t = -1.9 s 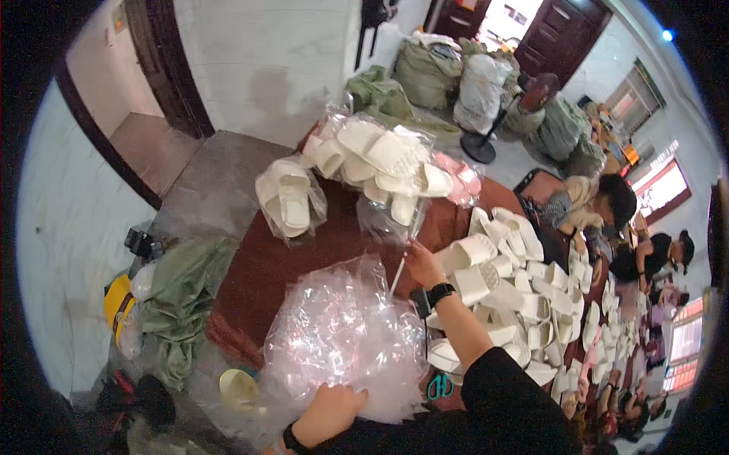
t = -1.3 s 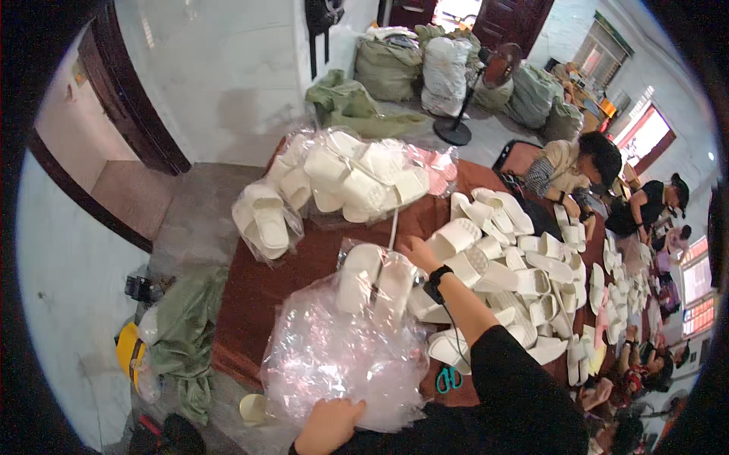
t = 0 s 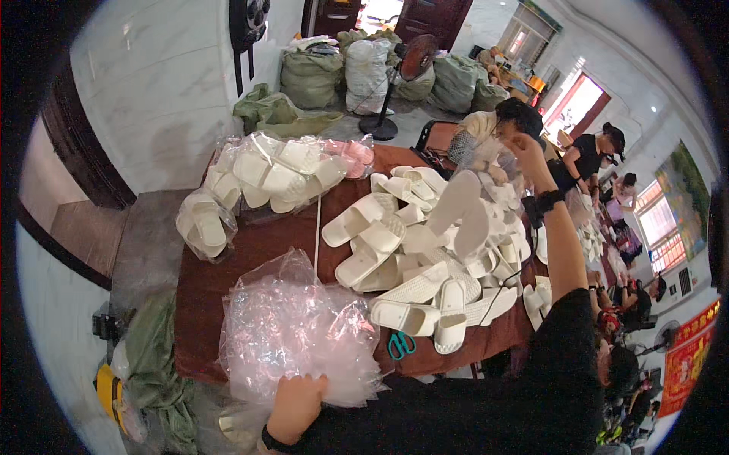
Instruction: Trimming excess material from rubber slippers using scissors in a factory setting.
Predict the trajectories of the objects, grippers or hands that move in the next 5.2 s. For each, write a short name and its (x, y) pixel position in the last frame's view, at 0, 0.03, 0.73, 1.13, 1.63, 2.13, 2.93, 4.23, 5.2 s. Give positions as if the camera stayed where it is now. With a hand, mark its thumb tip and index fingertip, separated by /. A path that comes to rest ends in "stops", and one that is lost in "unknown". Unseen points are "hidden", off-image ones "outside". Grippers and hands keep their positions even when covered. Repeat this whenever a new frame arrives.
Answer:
stack of clear plastic bags: (298, 332) (300, 332) (297, 339) (288, 351) (269, 340) (262, 329) (270, 330) (293, 340) (277, 336)
clear bag for white slippers: (481, 191) (487, 188) (479, 146) (265, 275) (235, 316) hidden hidden hidden hidden
clear bag for white slippers: (206, 225) (206, 225) (206, 225) (206, 225) (206, 225) (202, 224) (306, 241) (393, 167) (264, 310)
left hand: (313, 395)/(322, 383) (314, 395)/(322, 383) (319, 391)/(328, 373) (320, 392)/(329, 373) (295, 386)/(296, 365) (285, 385)/(287, 380) (287, 385)/(289, 382) (316, 390)/(334, 358) (306, 397)/(313, 386)
right hand: (510, 143)/(513, 141) (516, 139)/(518, 136) (486, 104)/(488, 80) (315, 356)/(279, 355) (318, 356)/(307, 367) (227, 225)/(225, 220) (282, 265)/(269, 256) (419, 126)/(424, 120) (307, 375)/(286, 354)

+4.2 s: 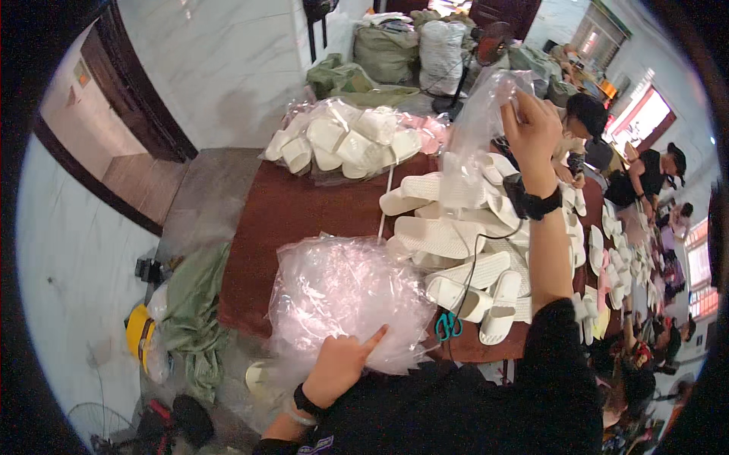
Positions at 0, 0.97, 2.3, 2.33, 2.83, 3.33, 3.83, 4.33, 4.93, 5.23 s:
stack of clear plastic bags: (347, 301) (332, 296) (295, 255) (298, 251) (303, 271) (297, 277) (304, 275) (309, 275) (307, 272) (313, 269)
clear bag for white slippers: (478, 142) (324, 269) hidden hidden hidden hidden hidden hidden hidden hidden
clear bag for white slippers: (347, 142) (347, 142) (347, 142) (347, 142) (347, 142) (347, 142) (348, 139) (395, 130) (507, 148) (550, 154)
left hand: (360, 355)/(385, 326) (347, 361)/(357, 351) (216, 281)/(223, 272) (214, 278)/(220, 270) (242, 284)/(246, 282) (243, 294)/(244, 294) (250, 298)/(252, 298) (257, 303)/(258, 295) (246, 284)/(251, 284) (243, 272)/(256, 274)
right hand: (503, 107)/(509, 103) (353, 339)/(336, 316) (454, 272)/(451, 262) (450, 273)/(447, 264) (373, 244)/(381, 240) (367, 247)/(366, 239) (382, 156)/(395, 158) (447, 128)/(442, 138) (561, 103)/(556, 107) (617, 110)/(614, 109)

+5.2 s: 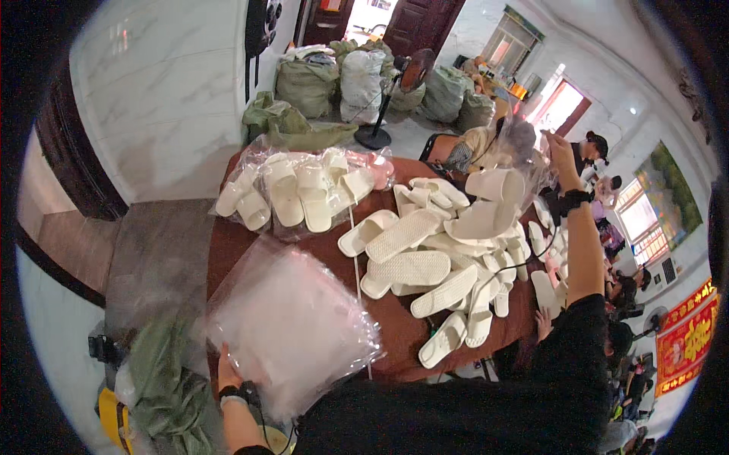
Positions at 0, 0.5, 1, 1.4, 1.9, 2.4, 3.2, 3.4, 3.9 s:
clear bag for white slippers: (503, 180) (337, 262) (279, 292) hidden hidden hidden hidden hidden hidden
clear bag for white slippers: (298, 193) (298, 193) (298, 193) (298, 193) (305, 210) (353, 236) (428, 195) (477, 168) (488, 167)
left hand: (222, 345)/(233, 343) (230, 345)/(243, 343) (237, 349)/(250, 347) (255, 356)/(251, 355) (253, 367)/(250, 365) (244, 360)/(243, 360) (249, 351)/(246, 350) (250, 350)/(247, 349) (246, 345)/(250, 344)
right hand: (547, 132)/(543, 131) (290, 316)/(278, 302) (262, 374)/(258, 350) (286, 242)/(279, 232) (343, 213)/(340, 215) (377, 205)/(384, 200) (472, 153)/(469, 152) (501, 139)/(498, 138) (501, 127)/(495, 117)

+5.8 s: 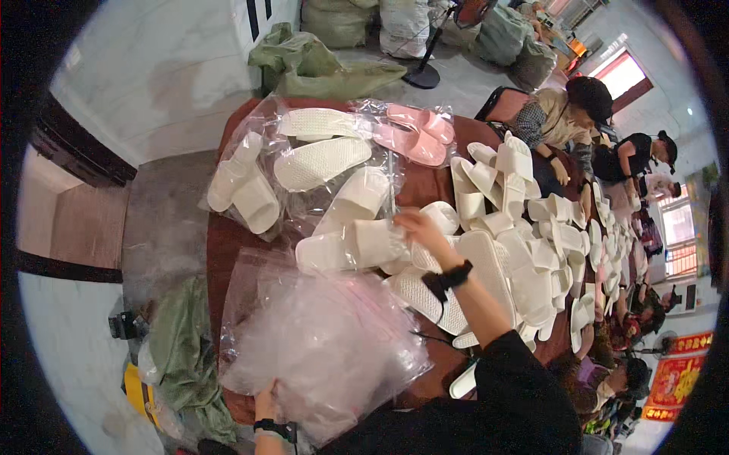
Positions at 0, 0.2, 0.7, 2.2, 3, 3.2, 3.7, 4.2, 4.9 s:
stack of clear plastic bags: (325, 347) (326, 342) (322, 327) (318, 339) (320, 330) (331, 320) (325, 318) (323, 310) (322, 320)
clear bag for white slippers: (351, 227) (359, 223) (461, 228) (296, 318) hidden hidden hidden hidden hidden
clear bag for white slippers: (244, 184) (244, 184) (244, 184) (244, 184) (244, 184) (318, 193) (563, 304) (504, 290) (546, 274)
left hand: (274, 380)/(278, 380) (278, 374)/(281, 374) (276, 368)/(276, 363) (275, 369)/(279, 364) (287, 369)/(286, 371) (282, 369)/(283, 369) (272, 355)/(275, 353) (267, 344)/(272, 341) (272, 358)/(270, 353)
right hand: (398, 223)/(393, 219) (396, 205)/(407, 205) (548, 197)/(541, 191) (292, 403)/(278, 390) (295, 211)/(297, 209) (355, 179)/(349, 172) (592, 213)/(588, 203) (546, 282)/(555, 277) (578, 244)/(572, 242)

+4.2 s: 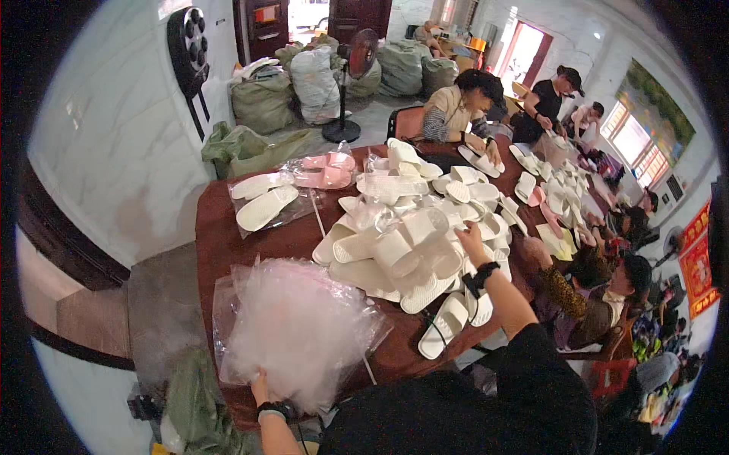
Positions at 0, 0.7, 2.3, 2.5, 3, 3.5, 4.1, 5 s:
stack of clear plastic bags: (298, 330) (298, 335) (290, 332) (284, 331) (306, 336) (293, 333) (293, 334) (286, 337)
clear bag for white slippers: (412, 245) (425, 210) (277, 316) hidden hidden hidden hidden hidden
clear bag for white slippers: (269, 201) (269, 201) (269, 201) (269, 201) (268, 198) (292, 206) (453, 194) (453, 212)
left hand: (260, 368)/(266, 367) (266, 376)/(265, 375) (269, 381)/(276, 379) (270, 378)/(266, 375) (284, 377)/(282, 380) (271, 378)/(267, 378) (264, 376)/(271, 374) (259, 377)/(259, 376)
right hand: (456, 228)/(467, 222) (451, 180)/(448, 183) (285, 382)/(260, 362) (280, 384)/(254, 369) (241, 228)/(240, 219) (301, 201)/(302, 199) (476, 148)/(453, 136) (485, 221)/(492, 221)

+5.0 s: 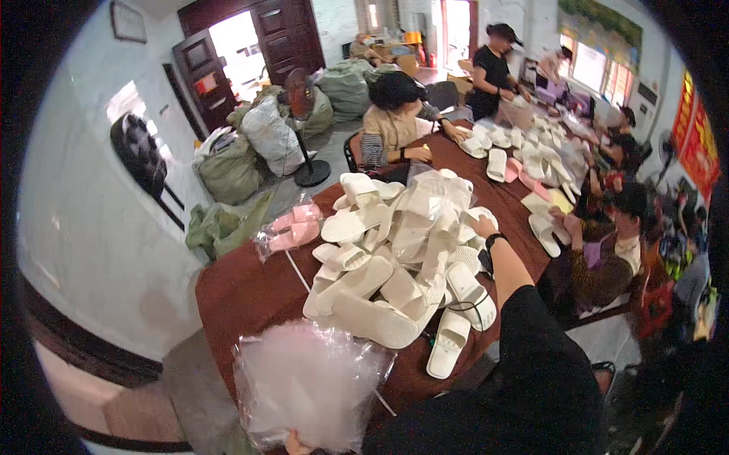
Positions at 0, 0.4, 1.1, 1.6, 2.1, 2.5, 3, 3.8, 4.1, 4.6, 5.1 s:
stack of clear plastic bags: (310, 387) (298, 393) (305, 394) (313, 386) (307, 387) (310, 392) (313, 392) (298, 389) (312, 387) (324, 395) (321, 392)
clear bag for white slippers: (431, 222) (420, 227) (415, 163) (348, 232) (250, 338) (272, 380) (241, 387) (275, 384) hidden hidden hidden
left hand: (294, 428)/(295, 428) (275, 430)/(272, 428) (292, 438)/(295, 436) (299, 431)/(304, 430) (298, 425)/(302, 424) (297, 425)/(304, 424) (300, 427)/(303, 425) (299, 429)/(305, 424) (305, 426)/(307, 425) (305, 435)/(311, 436) (288, 413)/(293, 414)
right hand: (463, 221)/(472, 217) (439, 186)/(444, 183) (427, 98)/(423, 92) (299, 185)/(306, 175) (229, 363)/(230, 358) (274, 406)/(273, 405) (254, 431)/(251, 428) (323, 426)/(279, 415) (294, 410)/(271, 400) (321, 224)/(327, 221) (310, 222)/(316, 226)

